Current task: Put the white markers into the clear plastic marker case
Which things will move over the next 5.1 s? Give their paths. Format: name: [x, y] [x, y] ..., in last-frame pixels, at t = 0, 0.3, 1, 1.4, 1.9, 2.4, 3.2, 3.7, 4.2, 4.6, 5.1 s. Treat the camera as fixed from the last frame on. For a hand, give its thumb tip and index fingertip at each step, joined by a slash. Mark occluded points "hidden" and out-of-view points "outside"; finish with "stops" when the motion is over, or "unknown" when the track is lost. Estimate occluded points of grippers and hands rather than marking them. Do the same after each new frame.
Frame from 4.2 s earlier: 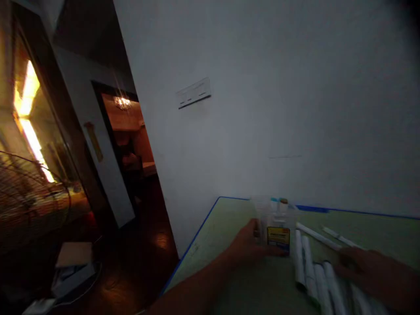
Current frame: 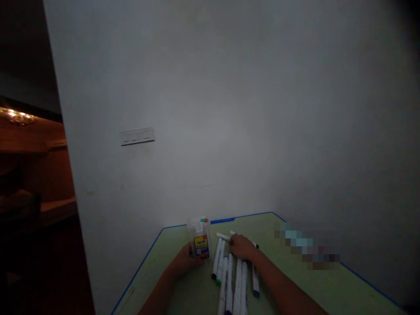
white marker with yellow ends: [224, 237] [224, 237] [226, 237] [229, 240] [232, 233] [233, 224] [235, 240] [247, 227] [242, 236] [235, 238] [247, 233]
right hand: [234, 247]/[230, 247] [228, 243]/[226, 245] [228, 244]/[227, 245] [240, 243]/[236, 241] [238, 239]/[236, 238] [232, 226]/[234, 229] [235, 222]/[235, 229] [234, 226]/[236, 228] [236, 223]/[237, 230] [236, 224]/[234, 228] [236, 225]/[239, 230]

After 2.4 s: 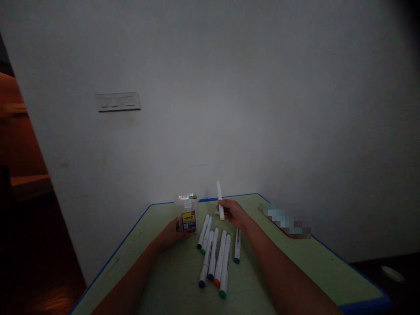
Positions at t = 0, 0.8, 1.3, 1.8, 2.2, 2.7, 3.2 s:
white marker with yellow ends: [220, 200] [221, 215] [234, 204] [227, 212] [221, 213] [233, 209] [237, 291]
right hand: [219, 202]/[220, 205] [223, 199]/[222, 205] [221, 203]/[222, 204] [223, 200]/[223, 207] [223, 201]/[220, 205] [223, 202]/[225, 206] [208, 223]/[210, 217]

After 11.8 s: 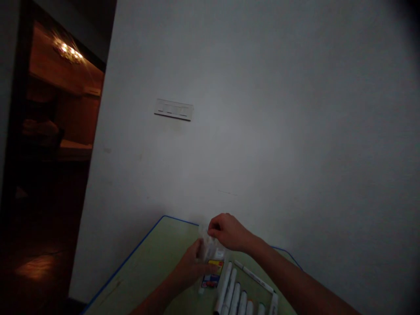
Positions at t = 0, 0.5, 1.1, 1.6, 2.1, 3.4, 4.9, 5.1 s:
clear plastic marker case: [213, 259] [216, 257] [211, 254] [211, 259] [209, 259] [217, 270] [216, 262] [214, 258]
white marker with yellow ends: [206, 248] [213, 238] stops
right hand: [211, 232]/[209, 237] [252, 257]/[249, 262] [266, 273]/[261, 272] [213, 283]/[213, 249] [213, 285]/[211, 256] unknown

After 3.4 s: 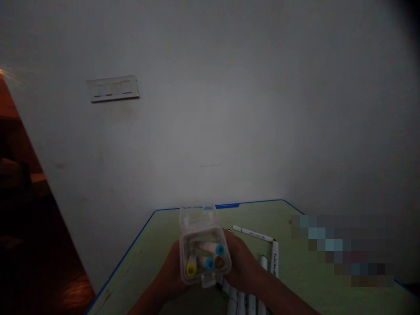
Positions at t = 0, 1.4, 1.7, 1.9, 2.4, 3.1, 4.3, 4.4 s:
clear plastic marker case: [204, 251] [205, 242] [203, 238] [201, 241] [198, 243] [202, 248] [203, 246] [203, 245]
left hand: [209, 275]/[213, 244] [210, 270]/[207, 234] [210, 269]/[204, 231] [207, 268]/[203, 236] [199, 282]/[203, 243] [213, 274]/[213, 236] [209, 281]/[212, 238] [209, 280]/[211, 237]

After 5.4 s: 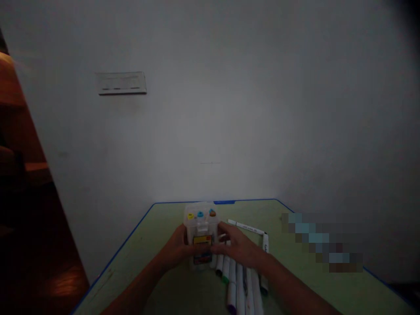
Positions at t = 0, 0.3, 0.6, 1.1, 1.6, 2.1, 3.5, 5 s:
white marker with dark brown ends: [247, 227] [244, 227] [244, 227] [245, 214] [245, 229] stops
white marker with teal ends: [265, 258] [265, 258] [265, 258] [265, 258] [265, 258] [265, 258] [296, 292] [259, 255]
right hand: [213, 242]/[209, 224] [243, 215]/[242, 216] [251, 231]/[248, 232] [244, 214]/[244, 218] [247, 234]/[244, 228] [251, 254]/[253, 250] [266, 253]/[265, 254] [244, 238]/[246, 237]

